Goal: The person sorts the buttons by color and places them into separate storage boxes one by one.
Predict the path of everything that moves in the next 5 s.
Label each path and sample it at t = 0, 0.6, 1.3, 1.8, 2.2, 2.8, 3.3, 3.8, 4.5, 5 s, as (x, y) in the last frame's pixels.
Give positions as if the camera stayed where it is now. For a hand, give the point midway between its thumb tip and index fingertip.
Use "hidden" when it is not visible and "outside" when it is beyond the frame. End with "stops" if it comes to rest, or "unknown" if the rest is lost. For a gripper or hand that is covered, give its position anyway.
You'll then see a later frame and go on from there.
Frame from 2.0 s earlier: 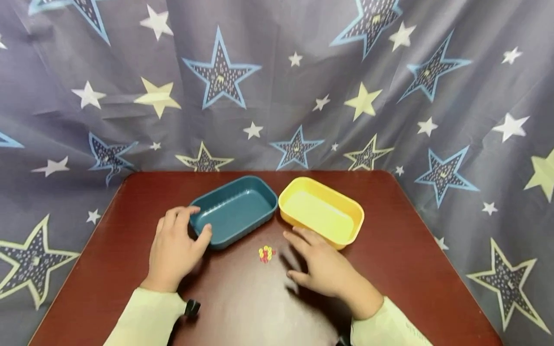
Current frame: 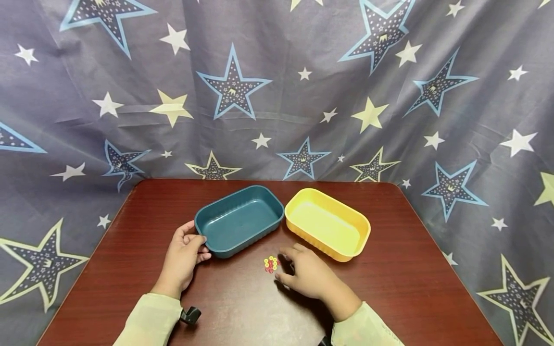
small yellow button: (275, 267) (275, 267) (275, 266) (275, 266) (275, 266) (275, 267) (277, 268) (278, 263) (278, 244) (279, 231)
right hand: (272, 261) (271, 262) (270, 266) (271, 267) (273, 268) (273, 270) (274, 264) (275, 261) (274, 245) (274, 231)

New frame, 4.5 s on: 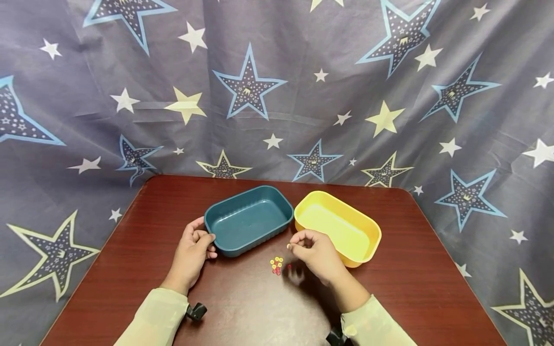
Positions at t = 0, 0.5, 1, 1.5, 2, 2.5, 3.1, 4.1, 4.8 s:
small yellow button: (288, 246) (290, 233) (283, 221) (274, 211) (266, 204) (267, 207) (265, 218) stops
right hand: (284, 246) (284, 232) (278, 220) (268, 210) (260, 204) (261, 204) (266, 198) (275, 226) (279, 249)

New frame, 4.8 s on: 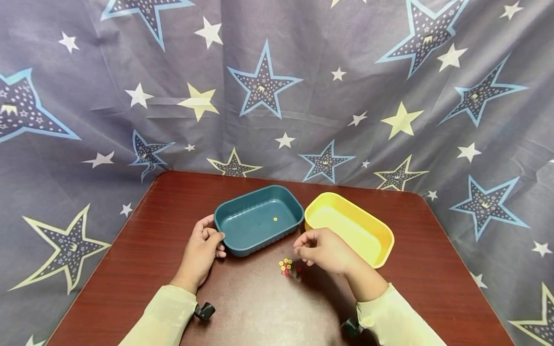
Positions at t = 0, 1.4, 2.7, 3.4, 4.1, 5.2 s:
small red button: (298, 269) (298, 269) (297, 267) (297, 268) (297, 266) (308, 246)
right hand: (290, 251) (292, 267) (294, 269) (294, 268) (292, 266) (303, 245)

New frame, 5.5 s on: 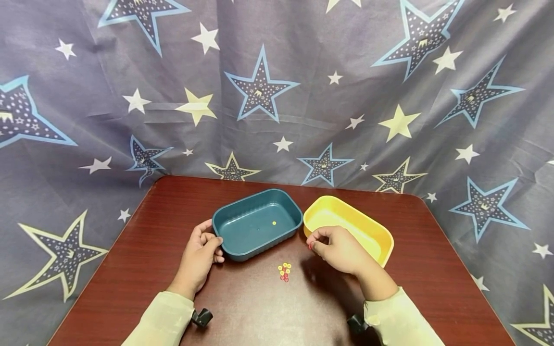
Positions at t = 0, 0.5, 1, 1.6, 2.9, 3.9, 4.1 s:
small red button: (310, 246) (315, 240) (319, 234) (325, 226) (328, 219) (327, 224) (328, 224)
right hand: (305, 245) (309, 238) (314, 233) (318, 226) (324, 218) stops

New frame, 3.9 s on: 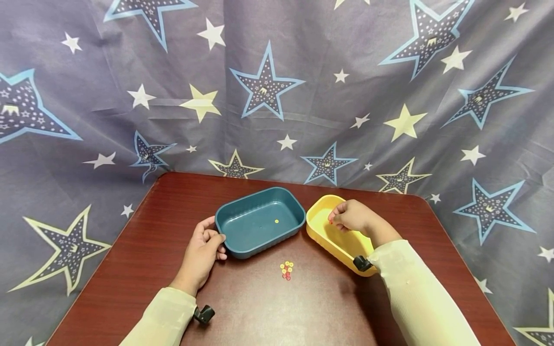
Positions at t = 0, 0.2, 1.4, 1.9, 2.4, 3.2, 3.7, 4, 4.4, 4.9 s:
right hand: (326, 221) (326, 221) (321, 220) (314, 226) (307, 232) (295, 246) (290, 255) (290, 259) (287, 261) (285, 264)

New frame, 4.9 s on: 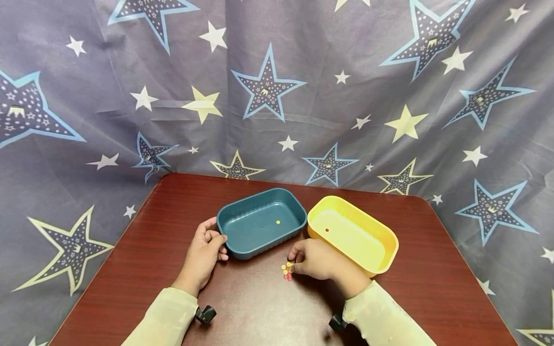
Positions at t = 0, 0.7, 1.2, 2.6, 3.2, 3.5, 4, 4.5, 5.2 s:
small yellow button: (293, 264) (292, 265) (292, 265) (293, 265) (293, 266) (294, 263) (295, 257) (298, 242) (297, 227)
right hand: (286, 264) (287, 265) (289, 265) (290, 266) (289, 263) (290, 261) (290, 256) (292, 240) (293, 224)

